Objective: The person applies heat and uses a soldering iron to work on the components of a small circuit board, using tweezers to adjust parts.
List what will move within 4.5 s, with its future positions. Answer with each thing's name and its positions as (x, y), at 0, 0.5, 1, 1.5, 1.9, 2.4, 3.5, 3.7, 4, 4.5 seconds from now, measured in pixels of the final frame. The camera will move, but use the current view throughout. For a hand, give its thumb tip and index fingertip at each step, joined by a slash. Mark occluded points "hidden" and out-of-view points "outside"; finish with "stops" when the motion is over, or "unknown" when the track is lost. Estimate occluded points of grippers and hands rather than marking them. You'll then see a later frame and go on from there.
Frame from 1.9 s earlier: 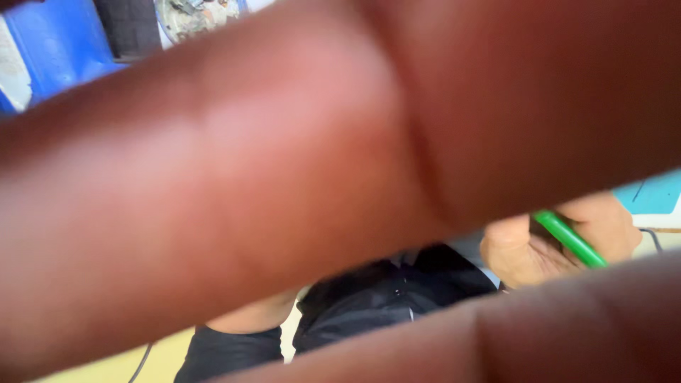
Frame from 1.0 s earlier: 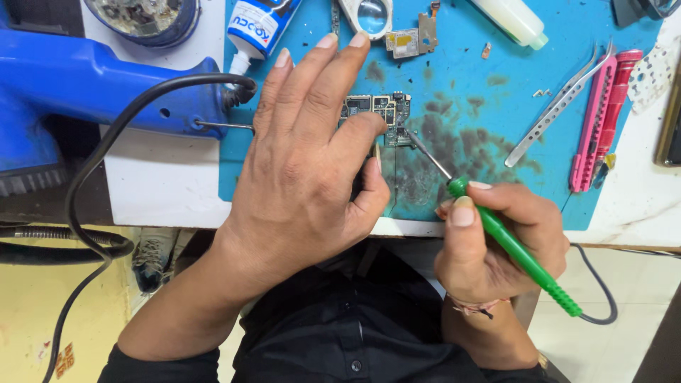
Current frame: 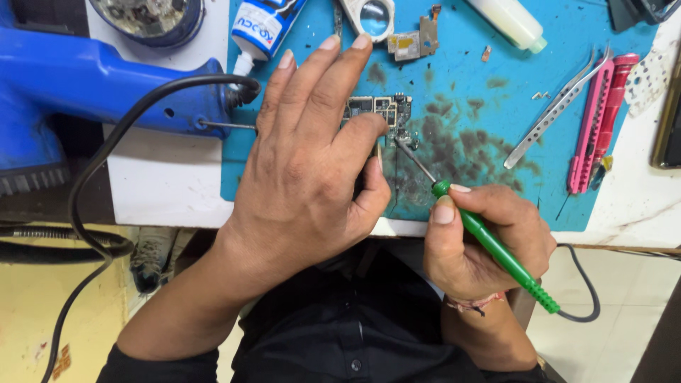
green-handled soldering iron: (477, 228) (492, 288) (479, 368) (472, 330) (488, 317) (513, 266) (516, 195) (509, 210) (506, 214) (504, 219)
left hand: (373, 163)/(372, 132) (386, 217)/(384, 181) (387, 308)/(385, 270) (379, 263)/(377, 227) (388, 253)/(386, 217) (401, 198)/(397, 161) (412, 130)/(411, 96) (409, 145)/(407, 110) (403, 153)/(403, 121) (406, 148)/(400, 125)
right hand: (446, 200)/(464, 190) (460, 252)/(476, 242) (455, 341)/(465, 338) (446, 304)/(460, 297) (459, 295)/(473, 284) (482, 233)/(501, 220) (486, 168)/(505, 158) (478, 184)/(496, 174) (482, 187)/(500, 181) (473, 188)/(491, 179)

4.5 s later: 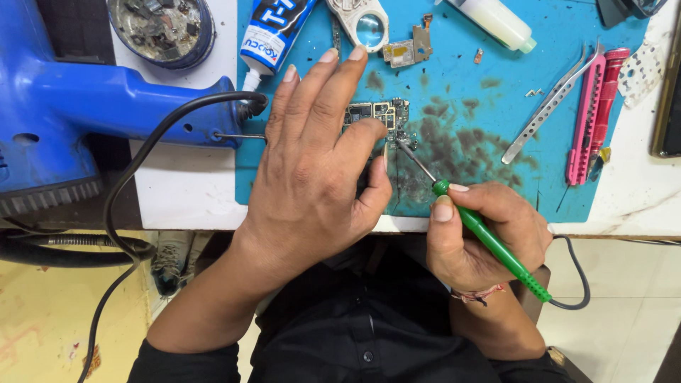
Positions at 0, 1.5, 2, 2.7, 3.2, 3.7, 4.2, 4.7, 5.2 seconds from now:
green-handled soldering iron: (475, 223) (467, 220) (467, 222) (469, 223) (469, 222) (515, 205) (498, 200) (493, 198) (491, 196)
right hand: (445, 195)/(462, 185) (439, 192)/(457, 183) (440, 193)/(457, 185) (439, 193)/(459, 186) (440, 196)/(459, 187) (500, 174)/(504, 173) (476, 172)/(492, 172) (467, 170)/(480, 173) (465, 171)/(480, 173)

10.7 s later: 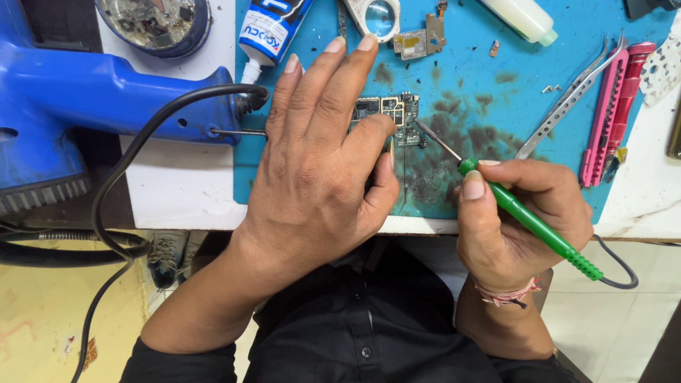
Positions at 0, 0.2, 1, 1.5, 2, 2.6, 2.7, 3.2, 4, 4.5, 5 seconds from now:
green-handled soldering iron: (507, 201) (507, 201) (508, 199) (528, 211) (494, 240) (487, 236) stops
right hand: (478, 169)/(495, 169) (479, 170)/(496, 169) (479, 169)/(496, 167) (497, 182)/(516, 182) (473, 207)/(491, 208) (461, 200)/(483, 202) stops

